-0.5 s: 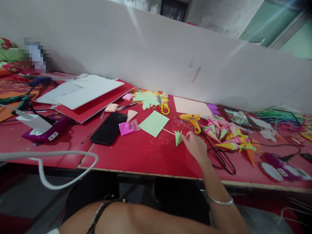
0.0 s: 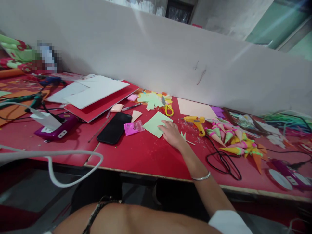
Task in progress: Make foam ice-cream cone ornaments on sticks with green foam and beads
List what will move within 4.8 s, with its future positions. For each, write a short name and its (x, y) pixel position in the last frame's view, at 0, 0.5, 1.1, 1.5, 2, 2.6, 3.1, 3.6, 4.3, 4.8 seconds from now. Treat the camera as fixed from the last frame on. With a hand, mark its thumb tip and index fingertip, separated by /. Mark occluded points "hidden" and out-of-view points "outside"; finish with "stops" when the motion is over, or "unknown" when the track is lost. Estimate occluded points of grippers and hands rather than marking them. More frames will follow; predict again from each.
light green paper sheet: (157, 124) (160, 121) (163, 155) (159, 152) (158, 152) (157, 152) (158, 151) (158, 151) (159, 151) (162, 149)
right hand: (165, 132)/(158, 127) (174, 123)/(168, 121) (178, 161)/(173, 162) (162, 152)/(164, 154) (158, 148)/(162, 150) (158, 146)/(161, 149) (157, 145)/(161, 149) (157, 145)/(161, 149) (162, 147)/(159, 143) (164, 170)/(157, 165)

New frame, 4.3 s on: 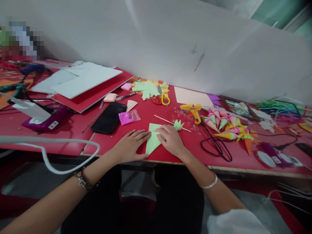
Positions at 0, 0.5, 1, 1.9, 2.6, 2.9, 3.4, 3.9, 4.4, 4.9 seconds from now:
light green paper sheet: (154, 138) (157, 136) (157, 137) (151, 137) (157, 144) (158, 146) (157, 145) (157, 144) (159, 144) (156, 144)
left hand: (149, 156)/(152, 135) (147, 156)/(152, 135) (147, 156)/(152, 135) (155, 163)/(158, 142) (145, 160)/(153, 156) (147, 156)/(151, 153) (149, 153)/(145, 150) (149, 149)/(139, 151) (146, 156)/(157, 155) (132, 155)/(143, 153)
right hand: (158, 134)/(155, 131) (160, 156)/(153, 152) (170, 144)/(167, 139) (155, 158)/(154, 147) (160, 163)/(155, 153) (162, 158)/(156, 155) (158, 154)/(161, 152) (159, 149)/(163, 149) (159, 149)/(163, 148) (164, 150)/(157, 138)

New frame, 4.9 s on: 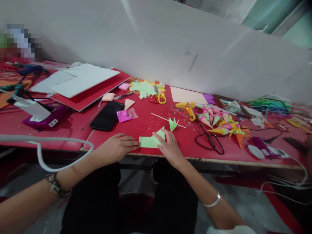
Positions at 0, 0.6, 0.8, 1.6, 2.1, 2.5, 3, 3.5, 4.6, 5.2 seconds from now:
light green paper sheet: (153, 140) (153, 140) (154, 140) (151, 140) (157, 135) (159, 136) (159, 138) (160, 141) (158, 138) (152, 135)
light green paper strip: hidden hidden hidden hidden hidden hidden hidden hidden (185, 143) (151, 110)
left hand: (129, 150)/(140, 148) (129, 150)/(141, 148) (129, 150)/(141, 147) (130, 145)/(141, 147) (152, 138)/(155, 133) (155, 139)/(154, 134) (156, 138)/(157, 130) (156, 138)/(159, 128) (157, 137)/(159, 128) (150, 111)/(146, 117)
right hand: (160, 145)/(154, 134) (173, 153)/(159, 148) (176, 154)/(164, 149) (155, 148)/(151, 133) (164, 129)/(158, 132) (164, 126)/(162, 127) (163, 131)/(162, 131) (167, 137)/(165, 135) (190, 139)/(186, 137) (162, 138)/(167, 124)

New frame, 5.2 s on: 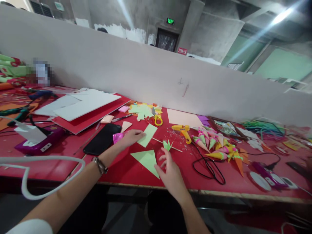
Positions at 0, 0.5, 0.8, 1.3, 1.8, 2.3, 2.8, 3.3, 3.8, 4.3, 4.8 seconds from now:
light green paper sheet: (147, 161) (148, 158) (147, 157) (149, 176) (149, 169) (148, 166) (148, 167) (147, 167) (145, 167) (145, 167) (149, 168)
light green paper strip: (147, 135) (143, 119) (140, 111) (140, 111) hidden hidden hidden hidden hidden hidden hidden
right hand: (158, 165)/(163, 149) (157, 169)/(156, 152) (158, 167)/(153, 151) (158, 173)/(153, 171) (161, 178)/(157, 178) (158, 167)/(161, 172) (159, 166)/(162, 173) (159, 166)/(162, 172) (153, 173)/(143, 167) (151, 179)/(144, 176) (173, 181)/(164, 175)

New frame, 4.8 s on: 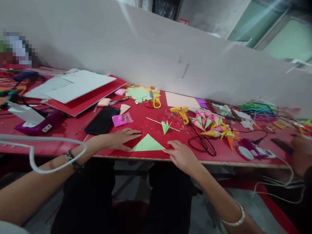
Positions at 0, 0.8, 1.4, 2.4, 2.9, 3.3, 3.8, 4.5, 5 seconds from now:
light green paper sheet: (148, 144) (152, 140) (149, 120) (150, 106) (151, 105) (152, 107) (153, 108) (151, 109) (150, 114)
left hand: (132, 151)/(142, 134) (147, 142)/(153, 136) (143, 113)/(141, 117) (146, 108)/(145, 108) (149, 110)/(149, 114) (150, 111)/(147, 116) (151, 113)/(151, 114) (150, 114)/(151, 116) (152, 118)/(151, 117)
right hand: (170, 154)/(162, 150) (158, 145)/(154, 133) (157, 129)/(153, 121) (157, 110)/(157, 107) (155, 111)/(153, 115) (154, 113)/(153, 116) (152, 113)/(151, 114) (153, 114)/(151, 114) (151, 117)/(148, 115)

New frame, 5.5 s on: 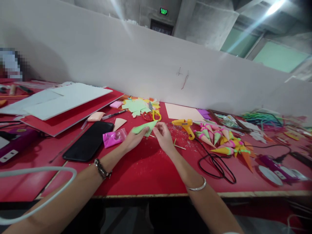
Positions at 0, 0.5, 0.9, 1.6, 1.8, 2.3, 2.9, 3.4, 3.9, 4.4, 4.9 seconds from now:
light green paper sheet: (147, 128) (148, 129) (148, 130) (148, 129) (147, 129) (148, 125) (143, 121) (147, 126) (146, 129) (151, 131) (152, 132)
left hand: (148, 127)/(148, 135) (151, 129)/(151, 137) (150, 129)/(150, 135) (149, 127)/(147, 132) (149, 128)/(147, 134) (150, 128)/(148, 133) (146, 124)/(146, 129) (145, 124)/(141, 130) unknown
right hand: (153, 128)/(155, 128) (157, 126)/(156, 133) (153, 128)/(153, 135) (147, 134)/(149, 143) (146, 134)/(148, 141) (147, 133)/(147, 138) (151, 130)/(148, 134) (148, 136)/(151, 121) (149, 135)/(146, 129) (151, 132)/(148, 130) (151, 131)/(152, 129)

